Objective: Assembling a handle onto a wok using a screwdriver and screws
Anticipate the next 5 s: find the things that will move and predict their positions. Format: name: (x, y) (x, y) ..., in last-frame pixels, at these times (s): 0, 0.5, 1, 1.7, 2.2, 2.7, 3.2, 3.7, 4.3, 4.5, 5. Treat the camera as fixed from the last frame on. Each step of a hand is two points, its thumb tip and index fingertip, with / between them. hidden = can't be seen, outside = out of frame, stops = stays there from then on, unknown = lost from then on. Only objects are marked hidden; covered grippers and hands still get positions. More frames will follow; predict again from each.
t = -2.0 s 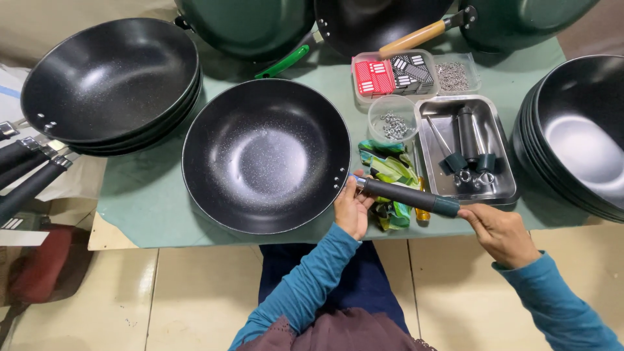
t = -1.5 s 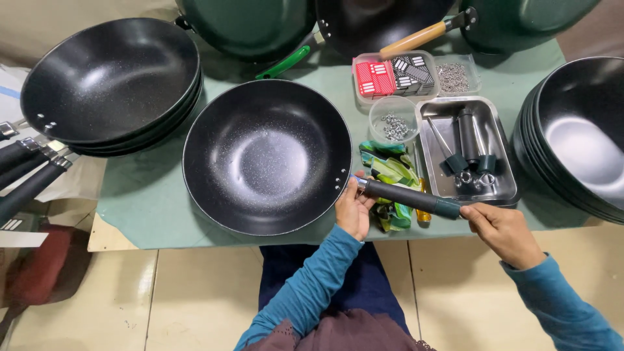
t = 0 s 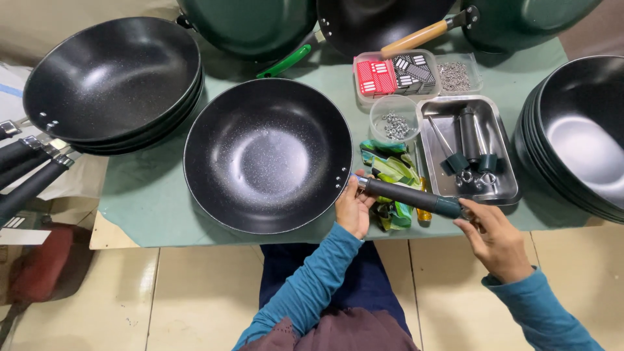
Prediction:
black speckled wok with black handle: (268, 156) (267, 157) (267, 155) (269, 155) (269, 151) (266, 154) (263, 152) (266, 150) (268, 134) stops
green handle end cap with ring bolt: (451, 209) (448, 206) (446, 213) (447, 215) (446, 217) (447, 206) (442, 200) (442, 198) (444, 180) stops
left hand: (353, 178)/(361, 173) (353, 178)/(361, 173) (352, 179)/(361, 175) (352, 180)/(360, 174) (351, 179)/(360, 174) (350, 176)/(359, 169) (356, 180)/(364, 182) (416, 208)/(427, 217) (427, 84)/(425, 82) (422, 88)/(417, 83) (412, 92)/(409, 85)
right hand: (458, 225)/(464, 200) (458, 216)/(460, 195) (458, 220)/(461, 203) (458, 227)/(458, 202) (458, 233)/(458, 208) (454, 222)/(454, 197) (449, 216)/(448, 190) (444, 198)/(437, 179) (442, 73)/(443, 72) (434, 73)/(433, 71) (424, 72)/(428, 63)

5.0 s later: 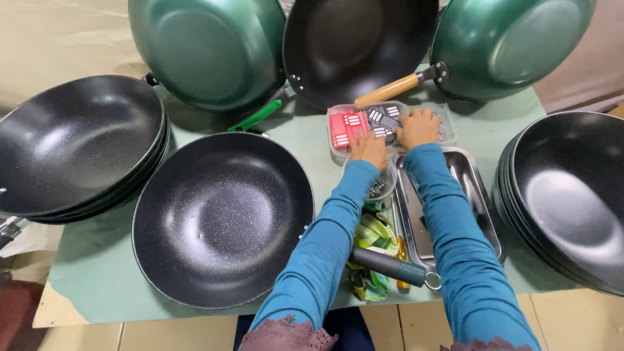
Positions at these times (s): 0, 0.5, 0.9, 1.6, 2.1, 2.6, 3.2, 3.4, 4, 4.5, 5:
paper hang tag with white back: (382, 120) (383, 123) (380, 135) (389, 145) (386, 147) (390, 146) (383, 172) (372, 230) outside outside outside
small metal ball chain: hidden hidden hidden hidden (418, 130) (433, 114) (431, 158) (428, 231) hidden hidden hidden
left hand: (385, 150)/(382, 142) (382, 147)/(377, 143) (382, 130)/(368, 128) (388, 145)/(385, 134) (385, 148)/(382, 136) (387, 146)/(385, 134) (382, 173)/(377, 158) (372, 233)/(367, 212) outside outside outside
right hand: (396, 128)/(399, 119) (392, 129)/(400, 125) (384, 144)/(387, 143) (412, 140)/(409, 132) (416, 125)/(418, 124) (436, 107)/(439, 96) (438, 150)/(439, 134) (435, 226)/(437, 207) outside outside outside

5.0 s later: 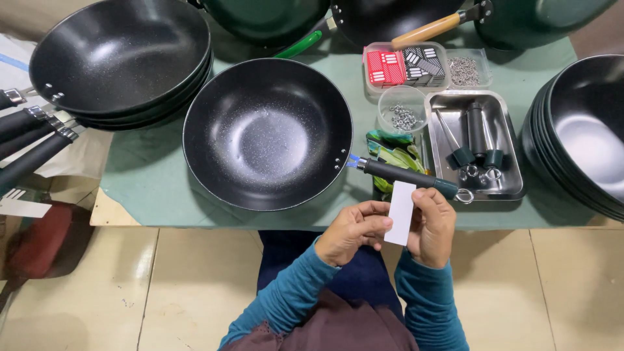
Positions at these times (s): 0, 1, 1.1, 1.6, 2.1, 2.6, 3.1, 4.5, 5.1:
paper hang tag with white back: (400, 213) (381, 224) (384, 223) (385, 222) (377, 215) (380, 215) (383, 219) (388, 243) (376, 240)
small metal ball chain: hidden hidden hidden hidden hidden hidden hidden (395, 215) (376, 221)
left hand: (391, 221)/(394, 211) (376, 207)/(375, 205) (376, 205)/(375, 204) (371, 206)/(373, 206) (373, 208)/(372, 207) (376, 209)/(377, 208) (374, 211)/(375, 210) (375, 216)/(379, 217) (373, 221)/(373, 219)
right hand: (416, 194)/(419, 207) (378, 216)/(378, 216) (381, 211)/(381, 218) (384, 210)/(385, 217) (379, 206)/(382, 202) (380, 209)/(382, 207) (392, 206)/(392, 205) (408, 206)/(403, 195) (378, 229)/(372, 218)

